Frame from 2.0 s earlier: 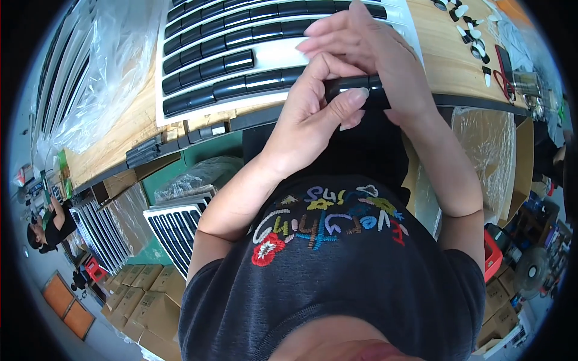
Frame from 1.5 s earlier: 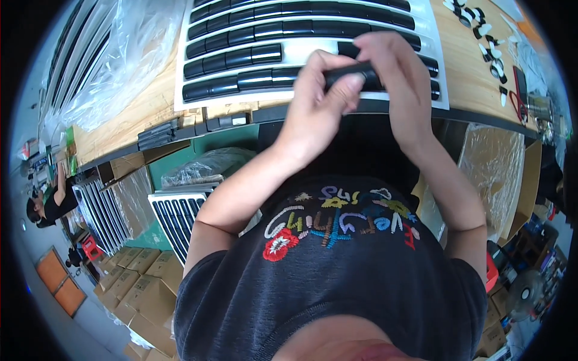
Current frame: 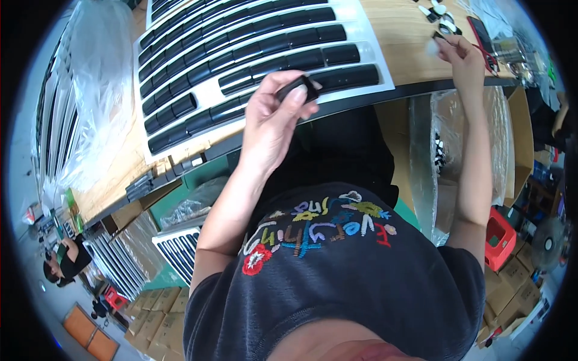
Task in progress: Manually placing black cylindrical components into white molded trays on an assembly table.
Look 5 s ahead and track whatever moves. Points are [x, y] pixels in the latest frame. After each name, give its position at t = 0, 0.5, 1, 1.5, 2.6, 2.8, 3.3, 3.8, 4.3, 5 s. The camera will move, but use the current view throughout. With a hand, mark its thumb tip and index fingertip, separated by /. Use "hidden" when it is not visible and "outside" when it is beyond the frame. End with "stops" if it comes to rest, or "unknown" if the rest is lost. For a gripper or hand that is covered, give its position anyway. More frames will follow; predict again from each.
black cylindrical cap: [296, 91] [292, 92] [308, 136] [288, 89] [335, 53] [335, 53] [335, 53] [335, 53] [335, 53] hidden
black cylindrical cap: [183, 105] [183, 105] [183, 105] [183, 105] [291, 87] [299, 80] [282, 88] [293, 120] [271, 108] [342, 53]
black cylindrical cap: [164, 116] [164, 116] [164, 116] [164, 116] [164, 116] [164, 116] [164, 116] [164, 116] [164, 116] [171, 106]
white brush head with black base: [436, 43] [319, 80] [335, 136] [319, 79] [349, 52] hidden hidden hidden hidden hidden
white brush head with black base: hidden hidden hidden hidden [414, 31] [329, 69] [268, 97] [263, 141] [253, 113] [359, 52]
left hand: [296, 90]/[302, 77] [299, 89]/[301, 71] [330, 144]/[327, 123] [266, 100]/[264, 83] [286, 88]/[291, 73] [298, 83]/[300, 67] [291, 91]/[293, 71] [314, 111]/[322, 100] [293, 98]/[288, 89] [178, 105]/[166, 97]
right hand: [439, 42]/[440, 40] [348, 84]/[336, 83] [299, 70]/[274, 100] [328, 74]/[328, 63] [420, 31]/[418, 29] [362, 59]/[351, 57] [337, 74]/[330, 68] [313, 38]/[275, 67] [307, 91]/[305, 77] [359, 52]/[363, 51]

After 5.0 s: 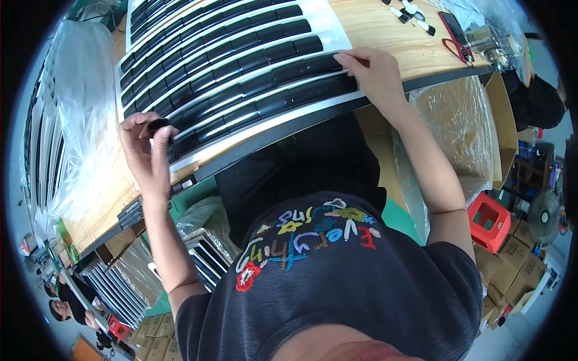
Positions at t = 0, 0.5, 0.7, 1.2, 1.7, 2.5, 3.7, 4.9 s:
black cylindrical cap: [157, 127] [266, 100] [268, 93] [278, 110] [287, 132] [349, 54] [318, 68] hidden
black cylindrical cap: [138, 149] [138, 149] [138, 149] [138, 149] [138, 149] hidden [277, 96] [404, 63]
white brush head with black base: hidden [389, 18] [325, 75] [306, 108] [309, 128] [367, 55] [335, 64] hidden
white brush head with black base: hidden hidden hidden hidden hidden hidden [383, 21] [391, 43]
left hand: [164, 125]/[152, 118] [267, 101]/[268, 84] [276, 95]/[273, 79] [287, 113]/[289, 94] [309, 122]/[308, 110] [151, 137]/[160, 126] [281, 99]/[279, 82] [320, 70]/[334, 57]
right hand: [339, 60]/[342, 59] [392, 24]/[394, 18] [348, 75]/[336, 61] [315, 109]/[309, 94] [339, 75]/[257, 81] [375, 48]/[372, 45] [386, 17]/[394, 21] [393, 46]/[395, 42]

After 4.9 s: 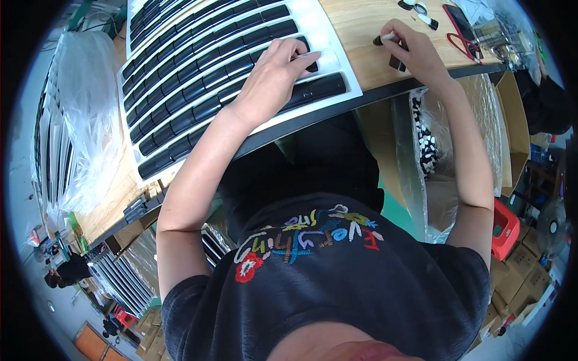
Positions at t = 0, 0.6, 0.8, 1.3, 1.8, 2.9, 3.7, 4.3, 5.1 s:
black cylindrical cap: [398, 60] [408, 43] [411, 36] [406, 37] [180, 151] hidden hidden hidden hidden
black cylindrical cap: hidden hidden hidden hidden hidden outside outside outside [389, 31]
left hand: [306, 72]/[320, 57] [301, 74]/[314, 55] [301, 74]/[316, 58] [316, 70]/[325, 53] [207, 136]/[200, 115] [80, 162]/[75, 156] unknown
right hand: [386, 42]/[389, 37] [408, 45]/[408, 31] [412, 40]/[412, 25] [405, 43]/[404, 25] [440, 25]/[441, 15] [434, 34]/[437, 27] outside outside [394, 35]/[390, 21]

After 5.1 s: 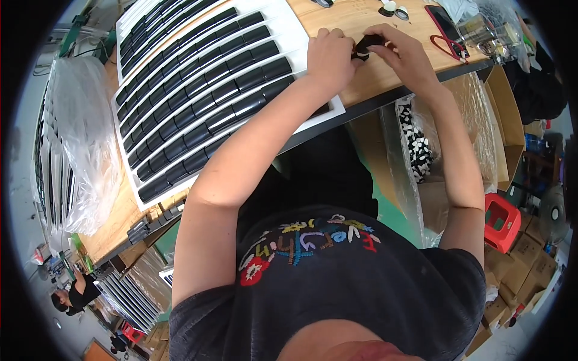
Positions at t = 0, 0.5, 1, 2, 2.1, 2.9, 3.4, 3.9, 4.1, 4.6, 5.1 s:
black cylindrical cap: [370, 43] [365, 51] [358, 53] [291, 20] [292, 19] [313, 75] [307, 76] [303, 82] stops
white brush head with black base: [359, 55] [354, 53] [339, 39] [310, 14] [309, 13] [334, 67] [329, 67] [322, 72] [319, 74] [319, 74] hidden
white brush head with black base: hidden hidden hidden [387, 56] [387, 56] [387, 56] [387, 56] [387, 56] [387, 56] [371, 60] [310, 67]
left hand: [357, 63]/[352, 52] [363, 63]/[353, 51] [366, 60]/[359, 53] [144, 125]/[144, 122] [141, 130]/[142, 126] [132, 182]/[130, 174] [132, 182]/[128, 172] [120, 97]/[120, 87] [160, 83]/[161, 68] [274, 66]/[290, 58] [297, 84]/[283, 66]
right hand: [375, 47]/[371, 32] [371, 53]/[368, 43] [353, 13]/[357, 23] [303, 9]/[309, 7] [303, 8]/[309, 7] [331, 64]/[333, 61] [324, 65]/[328, 60] [358, 59]/[358, 52] [411, 60]/[416, 49] [374, 63]/[378, 47] [330, 70]/[330, 49]

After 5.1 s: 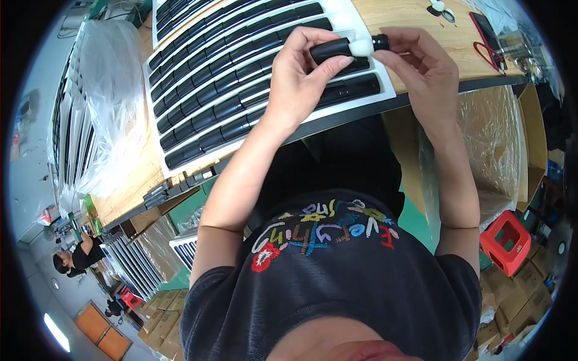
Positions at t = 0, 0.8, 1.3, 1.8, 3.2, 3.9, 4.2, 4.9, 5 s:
black cylindrical cap: [331, 51] [356, 129] [343, 122] [315, 24] hidden hidden hidden hidden hidden
black cylindrical cap: hidden [302, 52] [302, 52] [302, 52] [302, 52] [302, 52] [302, 52] [307, 67] [312, 78]
white brush head with black base: [370, 44] [370, 134] [356, 126] [326, 15] hidden hidden hidden hidden hidden
white brush head with black base: hidden hidden hidden hidden hidden [403, 72] [403, 72] [381, 63] [357, 70]
left hand: [349, 62]/[337, 42] [367, 132]/[368, 120] [362, 132]/[357, 120] [293, 57]/[281, 36] [303, 76]/[307, 48] [302, 66]/[306, 47] [294, 62]/[304, 45] [324, 74]/[314, 55] [328, 86]/[321, 66]
right hand: [385, 54]/[386, 33] [372, 42]/[319, 73] [360, 54]/[323, 82] [327, 12]/[329, 3] outside outside [373, 14]/[366, 3] [392, 75]/[389, 55] [379, 75]/[381, 54]

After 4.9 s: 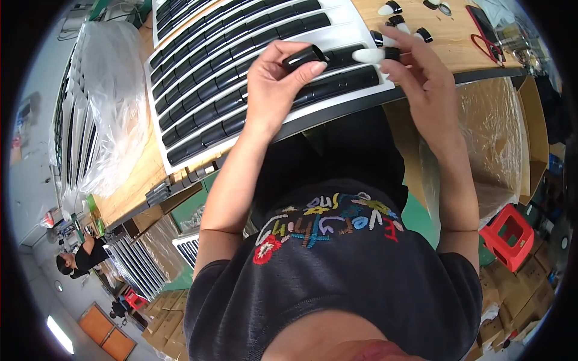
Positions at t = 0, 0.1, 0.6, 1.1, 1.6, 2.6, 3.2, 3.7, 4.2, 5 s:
black cylindrical cap: [305, 60] [310, 71] [335, 111] [324, 98] [337, 35] stops
black cylindrical cap: hidden [273, 59] [273, 59] [273, 59] [279, 59] [295, 81] [297, 108] [284, 107] [300, 42] [308, 44]
black cylindrical cap: hidden hidden [249, 67] [249, 67] [249, 67] [249, 67] [249, 67] [249, 67] [258, 59] [416, 60]
white brush head with black base: [377, 55] [354, 62] [363, 107] [344, 92] [352, 32] stops
white brush head with black base: hidden hidden [375, 41] [375, 41] [382, 39] [323, 73] [324, 102] [309, 100] [320, 35] [324, 39]
left hand: [322, 66]/[312, 49] [326, 78]/[319, 59] [346, 111]/[348, 101] [331, 100]/[331, 91] [278, 54]/[279, 44] [312, 78]/[312, 71] [314, 106]/[317, 94] [306, 108]/[303, 96] [262, 60]/[268, 50] [403, 62]/[398, 55]
right hand: [389, 65]/[385, 46] [376, 65]/[377, 45] [342, 34]/[319, 49] [336, 55]/[321, 60] [380, 14]/[384, 9] [339, 80]/[344, 80] [333, 113]/[353, 115] [320, 110]/[339, 114] [313, 33]/[328, 33] [412, 70]/[411, 48]

